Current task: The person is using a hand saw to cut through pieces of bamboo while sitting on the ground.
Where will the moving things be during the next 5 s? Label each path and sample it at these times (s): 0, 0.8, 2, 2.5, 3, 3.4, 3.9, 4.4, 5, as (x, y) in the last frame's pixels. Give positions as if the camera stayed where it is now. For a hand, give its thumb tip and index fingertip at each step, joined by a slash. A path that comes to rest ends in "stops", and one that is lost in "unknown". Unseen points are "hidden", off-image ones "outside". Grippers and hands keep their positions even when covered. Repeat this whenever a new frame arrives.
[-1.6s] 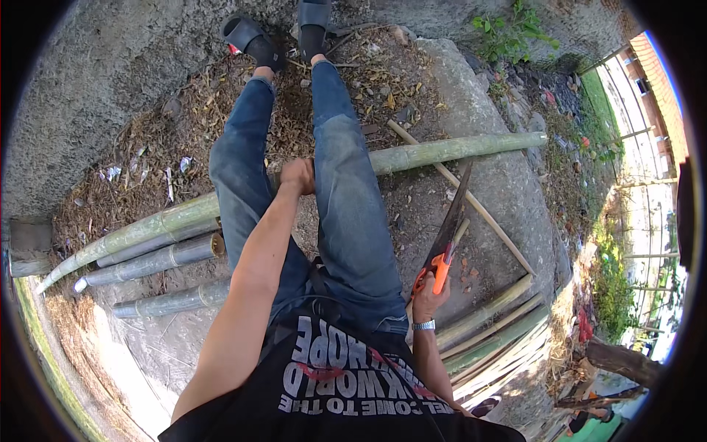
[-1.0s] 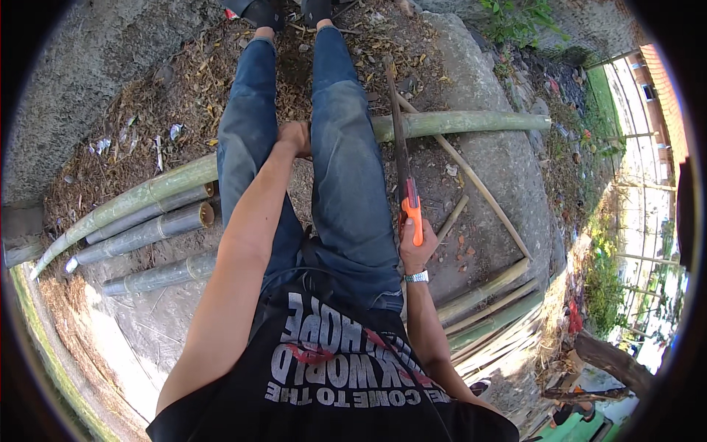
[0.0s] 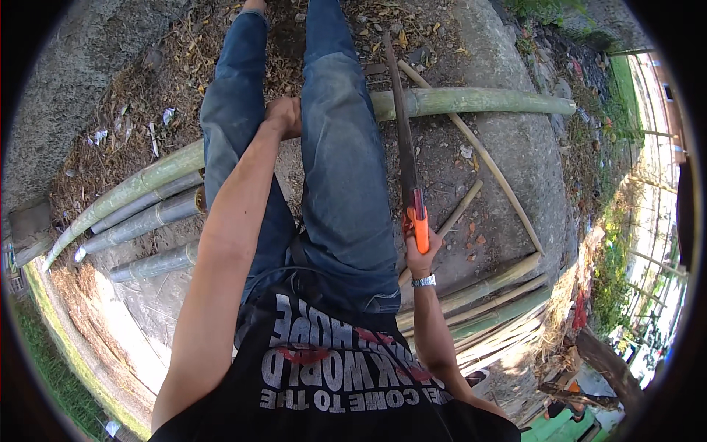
hand saw with orange handle: (409, 168) (403, 159) (412, 141) (398, 174) (396, 198) (398, 159) (396, 218) (465, 209) (417, 141)
long green bamboo pole: (278, 122) (276, 130) (287, 131) (267, 127) (261, 130) (268, 135) (270, 128) (267, 129) (289, 132)
left hand: (299, 107)/(295, 110) (299, 118)/(297, 117) (309, 129)/(309, 117) (300, 128)/(301, 114) (289, 129)/(289, 114) (297, 135)/(300, 119) (307, 131)/(316, 114) (302, 130)/(304, 113) (324, 126)/(325, 123)
right hand: (409, 223)/(409, 214) (402, 223)/(403, 221) (406, 217)/(407, 216) (398, 238)/(399, 232) (398, 254)/(401, 254) (395, 224)/(398, 226) (391, 285)/(393, 283) (465, 293)/(469, 287) (420, 198)/(417, 206)

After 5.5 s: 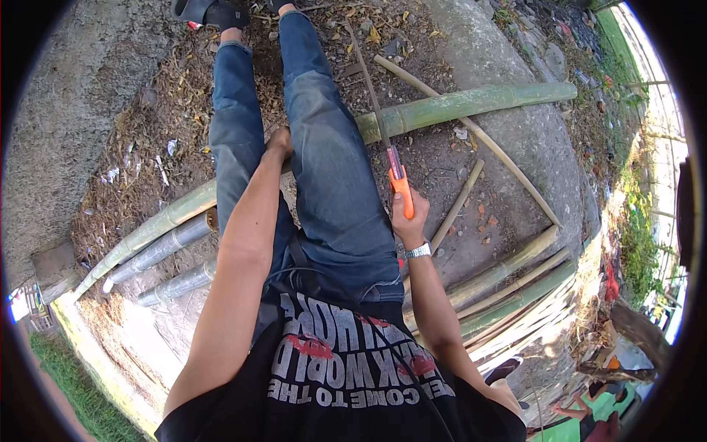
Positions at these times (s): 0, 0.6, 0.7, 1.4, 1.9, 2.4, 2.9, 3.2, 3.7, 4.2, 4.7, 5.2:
hand saw with orange handle: (386, 135) (385, 143) (387, 142) (382, 133) (379, 131) (370, 111) (392, 149) (368, 91) (356, 99) (388, 141) (400, 183) (398, 160)
long green bamboo pole: (276, 158) (276, 163) (270, 155) (268, 139) (267, 139) (268, 143) (275, 142) (276, 142) (265, 142) (266, 142) (264, 139) (270, 137)
left hand: (298, 136)/(291, 133) (300, 136)/(290, 139) (289, 121)/(276, 129) (293, 113)/(289, 115) (296, 118)/(290, 120) (293, 124)/(288, 125) (294, 111)/(285, 121) (295, 110)/(286, 119) (285, 116)/(276, 123) (288, 121)/(280, 122) (292, 114)/(287, 114) (299, 117)/(288, 118)
right hand: (396, 189)/(399, 196) (391, 199)/(394, 202) (398, 199)/(399, 200) (399, 191)/(396, 191) (388, 185)/(391, 185) (389, 165)/(392, 178) (420, 204)/(411, 220) (393, 124)/(391, 144) (378, 146)/(382, 158) (406, 193)/(402, 203) (421, 225)/(417, 232) (422, 220)/(414, 220)

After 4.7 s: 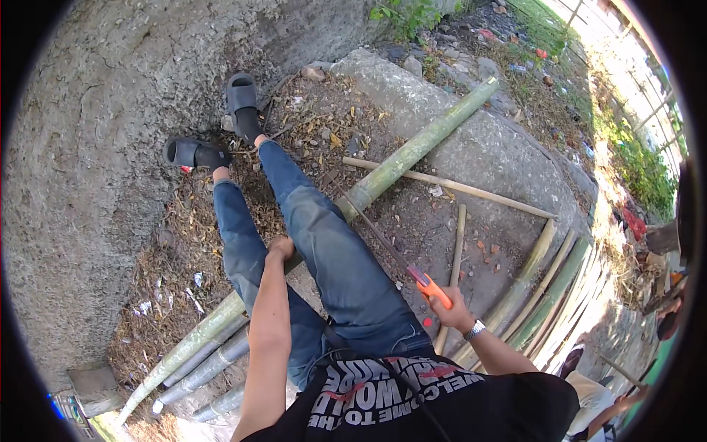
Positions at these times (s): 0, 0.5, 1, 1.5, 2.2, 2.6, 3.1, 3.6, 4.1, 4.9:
hand saw with orange handle: (398, 257) (388, 241) (377, 217) (384, 246) (353, 214) (380, 245) (398, 265) (390, 269) (413, 260) (373, 232)
left hand: (296, 232)/(292, 233) (302, 233)/(294, 236) (295, 232)/(290, 240) (283, 243)/(282, 243) (291, 238)/(287, 241) (296, 247)/(293, 247) (289, 250)/(290, 245) (297, 243)/(298, 240) (302, 236)/(300, 240) (301, 248)/(303, 245)
right hand: (427, 283)/(427, 290) (424, 279)/(419, 281) (411, 247)/(410, 254) (421, 278)/(417, 285) (375, 252)/(380, 257) (412, 291)/(416, 295) (432, 312)/(431, 305) (424, 313)/(424, 314) (449, 312)/(446, 305) (394, 272)/(399, 272)

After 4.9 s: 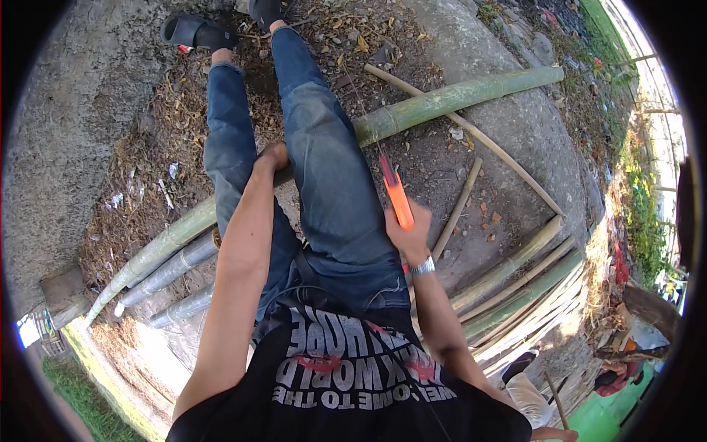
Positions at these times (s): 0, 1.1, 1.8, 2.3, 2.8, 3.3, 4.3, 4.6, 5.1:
hand saw with orange handle: (380, 152) (391, 130) (391, 173) (414, 245) (365, 121) (373, 122) (377, 138) (368, 126) (572, 12)
long green bamboo pole: (272, 168) (263, 182) (276, 172) (274, 173) (269, 177) (270, 179) (280, 192) (277, 196) (285, 188)
left hand: (288, 149)/(291, 147) (289, 159)/(287, 148) (291, 150)/(289, 150) (294, 151)/(292, 150) (296, 155)/(290, 149) (297, 158)/(290, 150) (304, 167)/(300, 162) (302, 170)/(297, 165) (309, 168)/(306, 159)
right hand: (391, 205)/(396, 206) (410, 169)/(411, 166) (407, 227)/(413, 233) (424, 304)/(431, 312) (386, 154)/(393, 159) (387, 131)/(398, 136) (382, 183)/(391, 182) (379, 144)/(393, 149) (542, 28)/(547, 37)

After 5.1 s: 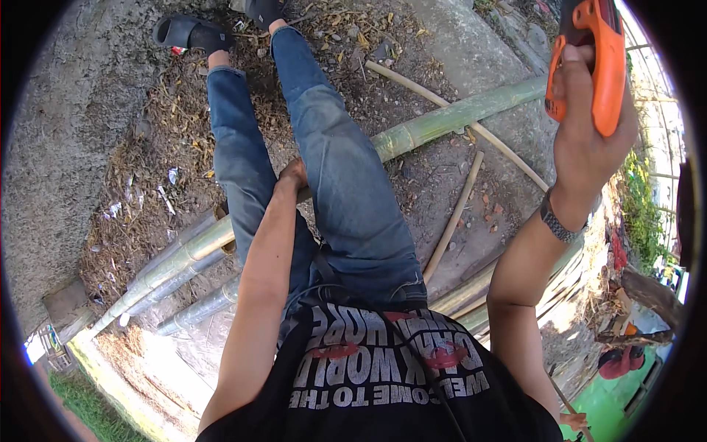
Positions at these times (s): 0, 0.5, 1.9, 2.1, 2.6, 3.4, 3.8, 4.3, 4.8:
hand saw with orange handle: (583, 22) (493, 196) (442, 179) (442, 179) (442, 179) (453, 190) (472, 225) (407, 155) (410, 151)
long green bamboo pole: (289, 187) (291, 187) (282, 166) (275, 156) (275, 157) (281, 161) stops
left hand: (314, 166)/(309, 157) (314, 190)/(308, 165) (295, 151)/(308, 143) (296, 140)/(309, 135) (305, 150)/(302, 129) (308, 151)/(297, 139) stops
right hand: (566, 49)/(568, 56) (471, 238)/(476, 237) (339, 111)/(355, 128) (331, 100)/(359, 125) (385, 190)/(400, 177) (441, 248)/(446, 236) (497, 266)/(496, 258) (437, 198)/(439, 197) (438, 186)/(440, 184)

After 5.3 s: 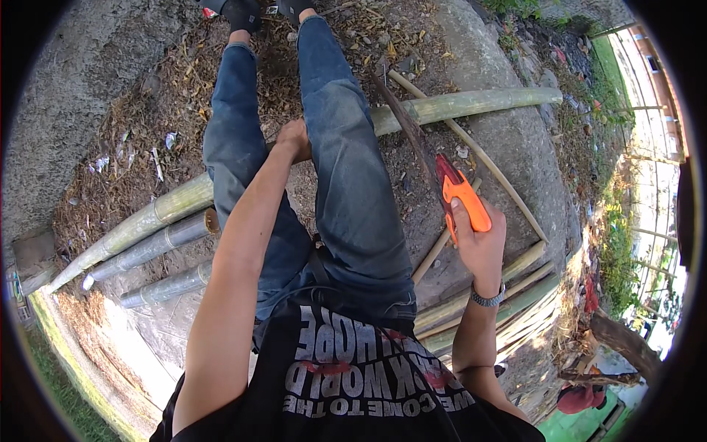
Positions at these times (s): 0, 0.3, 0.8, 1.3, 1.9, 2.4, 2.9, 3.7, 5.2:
hand saw with orange handle: (432, 166) (433, 164) (436, 168) (432, 152) (402, 108) (400, 102) (411, 116) (440, 155) (401, 105)
right hand: (455, 200)/(459, 200) (461, 199)/(463, 198) (463, 206)/(466, 203) (459, 174)/(465, 188) (425, 111)/(427, 121) (418, 103)/(420, 110) (436, 122)/(436, 138) (471, 183)/(471, 199) (420, 106)/(419, 116)

